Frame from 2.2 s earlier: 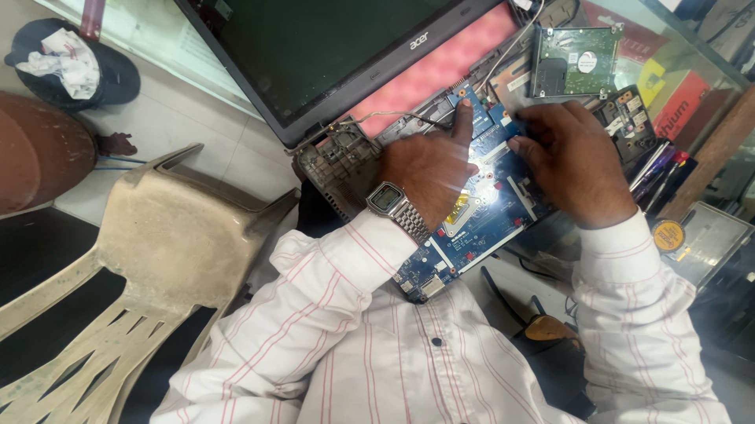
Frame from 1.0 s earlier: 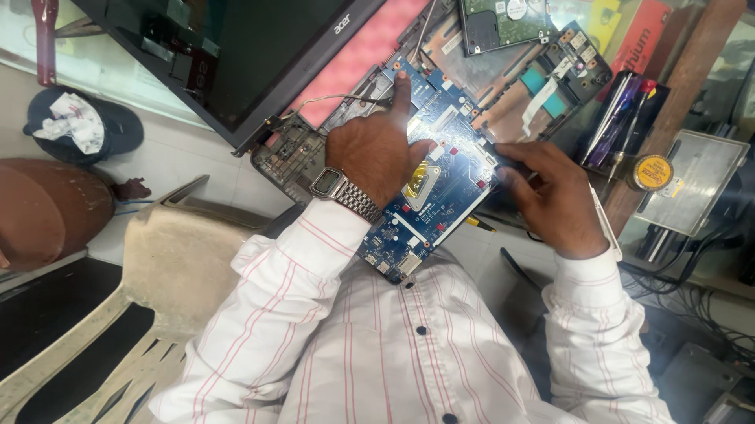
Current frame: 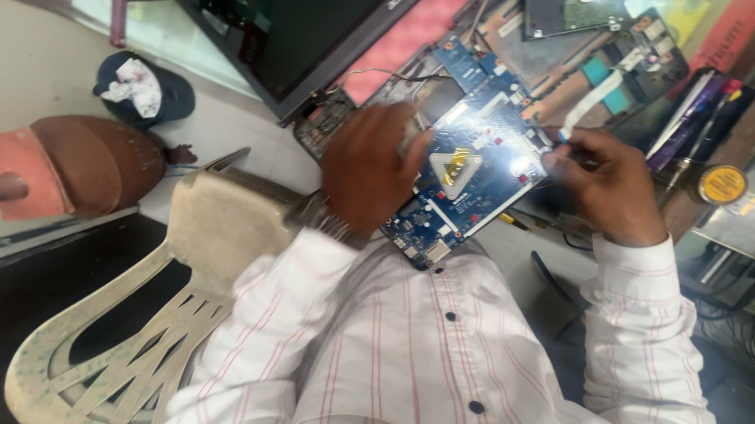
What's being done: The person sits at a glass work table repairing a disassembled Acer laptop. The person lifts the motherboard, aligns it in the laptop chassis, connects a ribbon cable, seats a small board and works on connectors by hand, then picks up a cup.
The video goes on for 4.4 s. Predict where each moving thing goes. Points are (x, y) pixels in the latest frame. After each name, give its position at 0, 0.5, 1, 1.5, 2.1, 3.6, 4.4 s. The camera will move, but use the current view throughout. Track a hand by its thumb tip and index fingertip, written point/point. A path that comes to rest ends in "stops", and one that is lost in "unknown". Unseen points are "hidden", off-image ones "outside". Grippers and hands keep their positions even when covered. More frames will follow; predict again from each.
left hand: (426, 137)/(406, 107) (396, 226)/(387, 226) (385, 225)/(389, 221) (384, 222)/(389, 220) (378, 224)/(389, 219) (412, 249)/(391, 206) (412, 248)/(395, 206)

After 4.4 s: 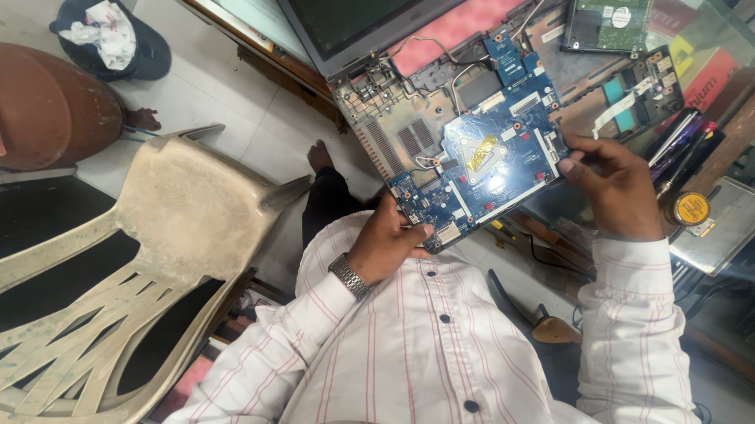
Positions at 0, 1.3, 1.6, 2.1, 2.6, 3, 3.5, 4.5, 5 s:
left hand: (429, 228)/(412, 188) (443, 215)/(439, 190) (444, 213)/(442, 187) (449, 214)/(444, 188) (442, 212)/(442, 197) (482, 191)/(466, 175) (531, 171)/(519, 138) (548, 110)/(574, 73) (471, 152)/(461, 112)
right hand: (564, 169)/(566, 142) (526, 177)/(567, 136) (551, 194)/(565, 182) (526, 183)/(514, 178) (530, 174)/(512, 171) (535, 168)/(511, 173) (531, 169)/(511, 176) (529, 173)/(505, 187) (571, 156)/(574, 152)

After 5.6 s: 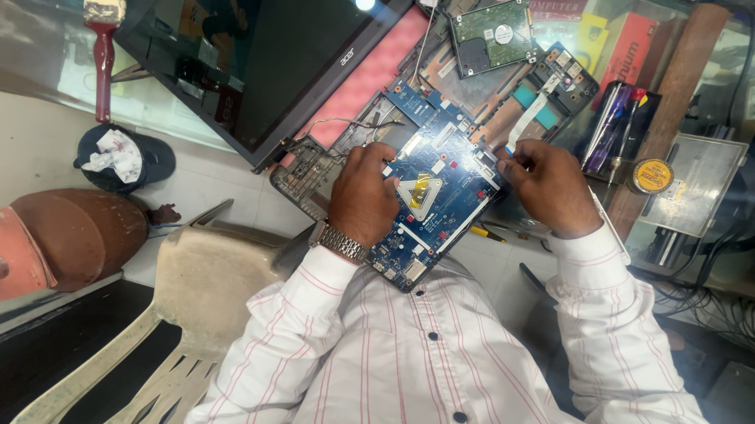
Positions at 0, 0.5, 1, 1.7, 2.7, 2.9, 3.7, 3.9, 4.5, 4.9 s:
blue laptop motherboard: (434, 183) (432, 183) (435, 184) (436, 186) (554, 188) (555, 194) (540, 182) stops
left hand: (396, 182)/(389, 153) (392, 181)/(390, 155) (396, 180)/(395, 157) (399, 178)/(404, 154) (566, 69)/(546, 28) (587, 52)/(573, 15) (503, 131)/(509, 95) (504, 131)/(512, 99) (501, 102)/(503, 102) (501, 103)/(498, 108)
right hand: (503, 165)/(515, 169) (502, 168)/(506, 164) (500, 167)/(512, 174) (487, 150)/(475, 147) (525, 140)/(522, 130) (530, 209)/(545, 175) (519, 288)/(550, 247) (521, 286)/(546, 247) (542, 290)/(567, 254) (535, 287)/(570, 249)

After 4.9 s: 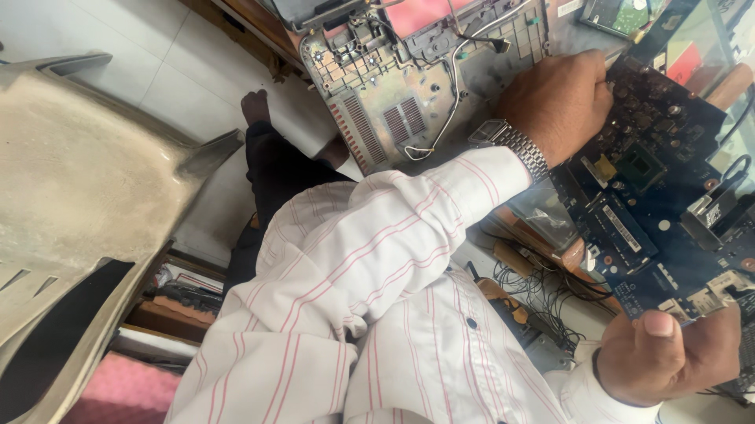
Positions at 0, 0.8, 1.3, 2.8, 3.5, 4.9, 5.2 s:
blue laptop motherboard: (652, 192) (656, 189) (567, 162) (485, 154) (491, 145) (432, 142) (424, 137)
left hand: (606, 86)/(595, 90) (596, 90)/(601, 88) (564, 67)/(566, 83) (521, 121)/(559, 88) (525, 98)/(565, 71) (495, 103)/(507, 94) (487, 102)/(498, 93)
right hand: (658, 312)/(669, 275) (676, 310)/(669, 270) (557, 291)/(592, 252) (592, 171)/(587, 148) (565, 200)/(585, 160) (519, 253)/(508, 245) (545, 245)/(563, 232)

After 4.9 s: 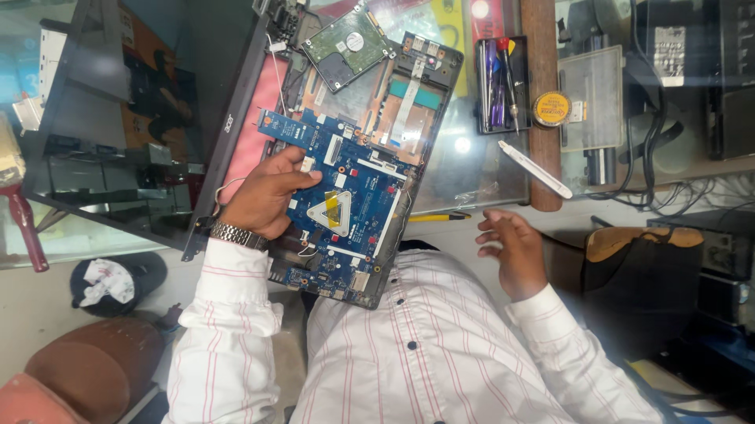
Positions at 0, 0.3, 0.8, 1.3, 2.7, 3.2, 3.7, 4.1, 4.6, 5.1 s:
blue laptop motherboard: (342, 208) (341, 208) (346, 212) (302, 211) stops
white tape roll: hidden hidden hidden hidden hidden hidden (608, 163) (626, 196) (538, 266) (459, 250)
left hand: (319, 174)/(330, 158) (319, 176)/(328, 160) (316, 165)/(314, 162) (345, 244)/(343, 197) (151, 305)/(152, 303) (296, 287)/(282, 278) (347, 286)/(333, 272) (380, 304)/(374, 285) (548, 324)/(551, 279) (471, 291)/(437, 266)
right hand: (497, 218)/(488, 216) (495, 202)/(501, 180) (494, 257)/(495, 257) (368, 231)/(365, 216) unknown

